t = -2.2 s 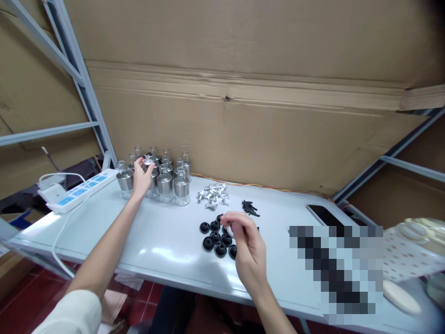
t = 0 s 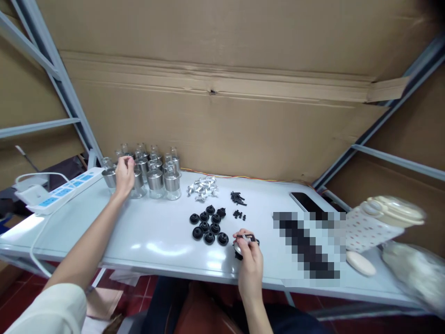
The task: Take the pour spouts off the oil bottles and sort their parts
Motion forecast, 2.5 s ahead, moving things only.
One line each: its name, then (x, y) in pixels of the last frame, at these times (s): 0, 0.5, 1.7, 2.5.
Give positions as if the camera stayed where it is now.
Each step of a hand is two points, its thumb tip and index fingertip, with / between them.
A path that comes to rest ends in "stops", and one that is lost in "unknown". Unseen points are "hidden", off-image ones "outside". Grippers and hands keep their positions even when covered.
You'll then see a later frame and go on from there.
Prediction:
black and silver pour spout: (252, 241) (253, 227) (270, 226) (263, 220)
black and silver pour spout: (240, 247) (244, 235) (235, 268) (232, 243)
left hand: (131, 158)/(132, 159) (219, 233)/(223, 223) (237, 279)/(249, 268) (244, 254)/(235, 267)
right hand: (240, 236)/(236, 237) (248, 224)/(246, 224) (270, 226)/(268, 223) (235, 240)/(227, 230)

